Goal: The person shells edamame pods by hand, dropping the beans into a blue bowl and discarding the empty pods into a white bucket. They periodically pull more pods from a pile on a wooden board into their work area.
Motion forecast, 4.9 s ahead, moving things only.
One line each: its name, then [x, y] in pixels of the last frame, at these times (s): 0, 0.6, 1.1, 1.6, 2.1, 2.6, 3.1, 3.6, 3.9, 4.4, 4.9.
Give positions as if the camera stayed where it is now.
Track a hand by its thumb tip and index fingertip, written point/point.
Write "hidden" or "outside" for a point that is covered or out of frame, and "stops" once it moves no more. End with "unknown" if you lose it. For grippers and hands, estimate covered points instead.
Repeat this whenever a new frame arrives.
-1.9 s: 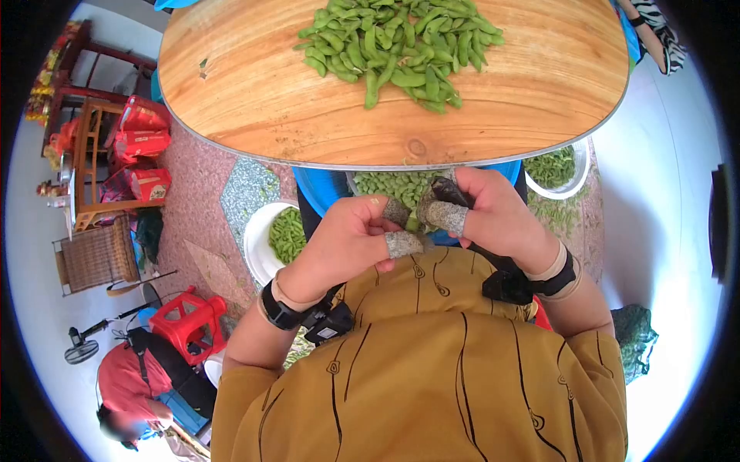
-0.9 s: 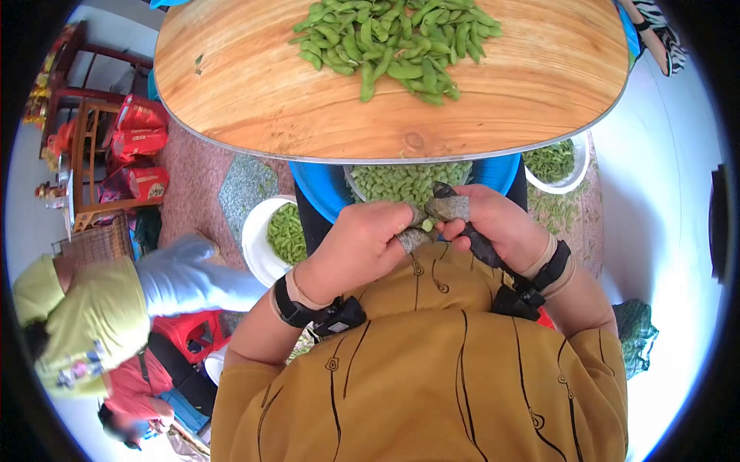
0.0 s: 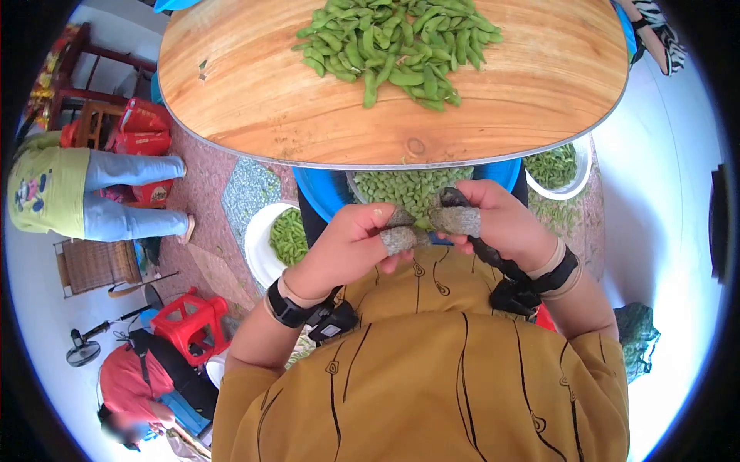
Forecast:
green edamame pod: [422, 219] [422, 235] [427, 213] [414, 215] [423, 203] [420, 180] [442, 193] [426, 204] [431, 216] [440, 236] [441, 226]
small black shelling tool: [452, 199] [463, 209] [458, 191] [454, 198] [457, 188] [468, 166] [463, 171] [458, 178] [462, 196] [457, 217] [467, 217]
left hand: [411, 237]/[414, 241] [410, 259]/[414, 253] [409, 219]/[407, 209] [385, 202]/[399, 203] [392, 217]/[412, 196] [370, 207]/[392, 166] [398, 202]/[412, 157] [401, 217]/[420, 190] [410, 228]/[421, 201] [423, 244]/[422, 235] [429, 215]/[427, 223]
right hand: [436, 215]/[434, 222] [434, 231]/[430, 217] [436, 208]/[427, 201] [425, 225]/[428, 202] [424, 216]/[427, 193] [436, 181]/[428, 175] [465, 178]/[431, 182] [441, 191]/[431, 200] [439, 212]/[435, 208] [447, 240]/[445, 247] [457, 239]/[465, 216]

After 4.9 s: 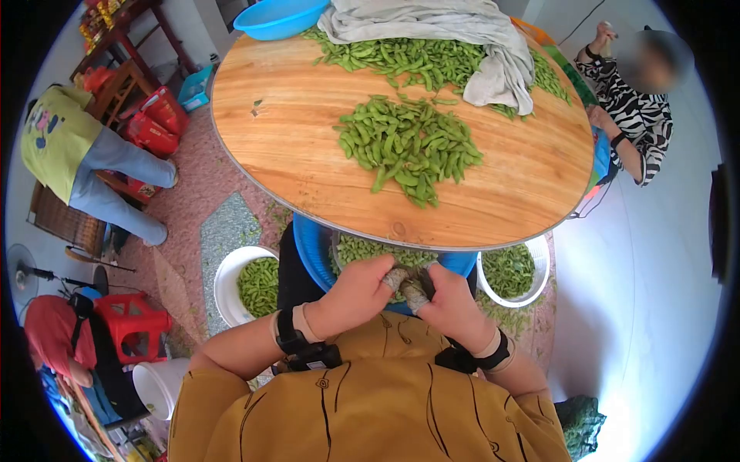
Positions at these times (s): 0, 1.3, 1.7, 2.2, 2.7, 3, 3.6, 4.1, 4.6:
green edamame pod: hidden [387, 176] [441, 237] [407, 259] [395, 251] [393, 251] [409, 254] [399, 265] [388, 278]
small black shelling tool: [425, 283] [544, 274] [479, 229] [437, 249] [414, 254] [413, 253] [426, 251] [417, 269] [401, 272]
left hand: [399, 275]/[397, 281] [375, 186]/[377, 172] [404, 256]/[414, 245] [389, 272]/[398, 262] [384, 266]/[396, 255] [378, 270]/[394, 260] [401, 271]/[407, 258] [382, 270]/[387, 267] [370, 290]/[381, 292]
right hand: [415, 298]/[424, 282] [540, 271]/[537, 275] [464, 230]/[455, 230] [419, 256]/[415, 249] [415, 273]/[402, 262] [418, 273]/[400, 263] [427, 264]/[413, 260] [418, 283]/[404, 279] [410, 290]/[415, 277]

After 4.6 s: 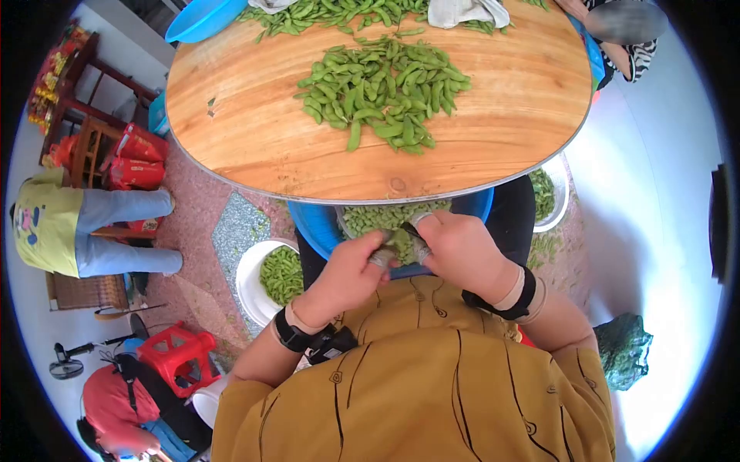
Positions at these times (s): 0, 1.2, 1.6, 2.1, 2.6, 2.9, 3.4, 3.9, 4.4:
green edamame pod: hidden hidden hidden [383, 125] [434, 224] [434, 231] [429, 240] [416, 209] [409, 214]
small black shelling tool: [413, 232] [430, 225] [375, 105] [410, 116] [462, 210] [457, 206] [450, 208] [439, 213] [433, 219]
left hand: [384, 262]/[397, 261] [292, 263]/[293, 249] [345, 272]/[343, 271] [348, 260]/[355, 251] [426, 255]/[428, 244] [435, 250]/[442, 241] [437, 255]/[440, 245] [402, 226]/[412, 229] [404, 233]/[412, 237]
right hand: [428, 250]/[430, 235] [429, 237]/[433, 222] [375, 116]/[383, 103] [397, 137]/[407, 132] [446, 230]/[449, 213] [443, 228]/[437, 223] [432, 225]/[441, 223] [438, 235]/[424, 218] [436, 239]/[415, 219]

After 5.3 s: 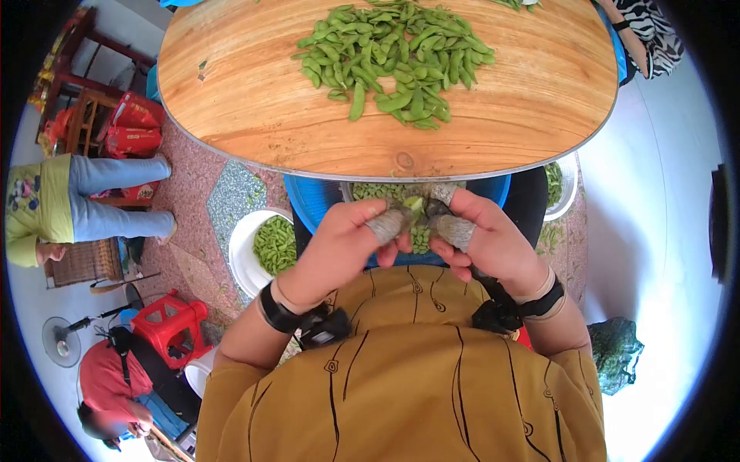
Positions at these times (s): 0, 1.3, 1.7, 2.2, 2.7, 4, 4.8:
green edamame pod: [414, 206] [363, 237] hidden hidden hidden hidden hidden
green edamame pod: hidden hidden [441, 102] [406, 139] [429, 181] [426, 225] [435, 220]
small black shelling tool: [437, 210] [438, 226] [467, 106] [475, 171] [456, 184] [460, 208] [468, 213]
left hand: [400, 224]/[403, 214] [352, 258]/[349, 251] [341, 244]/[333, 230] [411, 164]/[429, 155] [393, 192]/[416, 181] [400, 240]/[423, 238] [406, 222]/[427, 240]
right hand: [441, 228]/[419, 218] [434, 234]/[439, 220] [452, 114]/[459, 98] [448, 189]/[451, 158] [456, 204]/[427, 168] [446, 223]/[450, 211] [446, 227]/[432, 209]

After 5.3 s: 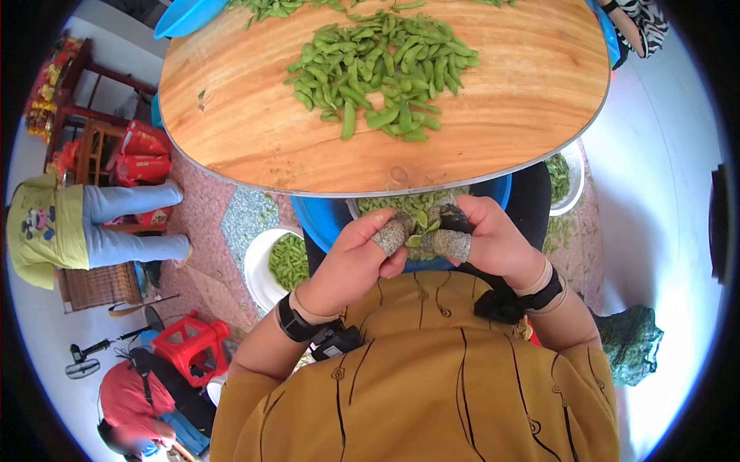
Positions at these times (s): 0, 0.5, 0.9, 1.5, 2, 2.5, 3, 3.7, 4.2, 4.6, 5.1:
green edamame pod: [422, 225] [414, 250] hidden hidden hidden hidden hidden hidden hidden hidden hidden
green edamame pod: hidden hidden [427, 147] [408, 169] [416, 183] [417, 190] [414, 205] [411, 230] [419, 200] [395, 199] [402, 204]
small black shelling tool: [454, 218] [443, 222] [455, 147] [454, 192] [449, 199] [450, 198] [462, 212] [454, 199] [455, 197] [440, 212] [436, 219]
left hand: [400, 228]/[415, 236] [401, 228]/[415, 239] [303, 255]/[287, 254] [404, 193]/[420, 186] [380, 210]/[408, 200] [400, 215]/[405, 203] [397, 218]/[406, 222] [393, 237]/[406, 226] [391, 234]/[401, 219] [387, 221]/[401, 211] [375, 230]/[404, 209]
right hand: [429, 237]/[418, 225] [417, 243]/[415, 229] [436, 155]/[454, 145] [432, 203]/[435, 173] [452, 228]/[437, 199] [452, 224]/[421, 200] [452, 228]/[442, 206] [437, 215]/[439, 220] [427, 213]/[422, 213] [438, 238]/[433, 216] [432, 235]/[421, 224]

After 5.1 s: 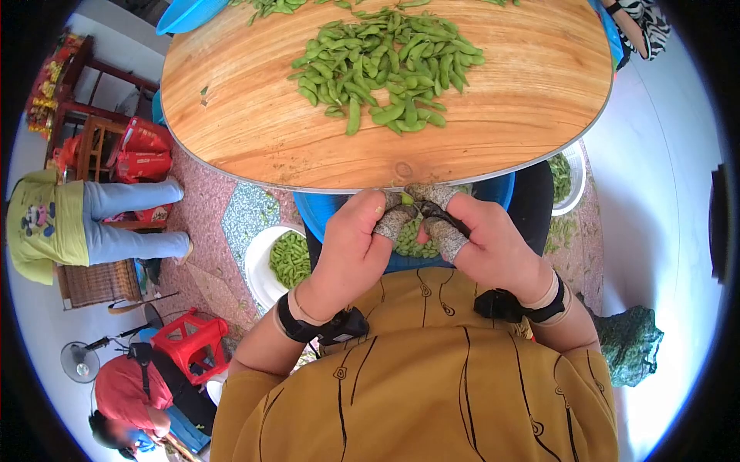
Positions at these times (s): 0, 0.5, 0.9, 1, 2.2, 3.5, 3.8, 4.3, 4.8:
green edamame pod: [407, 200] [407, 218] [420, 229] [417, 226] hidden hidden hidden hidden hidden
green edamame pod: hidden hidden hidden hidden hidden [462, 131] [461, 158] [444, 197] [427, 215]
small black shelling tool: [441, 215] [436, 232] [454, 215] [454, 210] [447, 201] [494, 150] [486, 169] [473, 194] [458, 211]
left hand: [379, 226]/[409, 205] [392, 218]/[415, 217] [403, 221]/[415, 230] [401, 223]/[415, 234] [323, 261]/[318, 244] [449, 161]/[460, 159] [437, 184]/[445, 170] [431, 223]/[428, 210] [401, 222]/[426, 220]
right hand: [437, 231]/[425, 220] [433, 234]/[421, 220] [438, 231]/[430, 203] [435, 231]/[430, 211] [440, 210]/[438, 194] [508, 192]/[469, 135] [487, 192]/[455, 152] [478, 210]/[445, 190] [463, 230]/[436, 218]

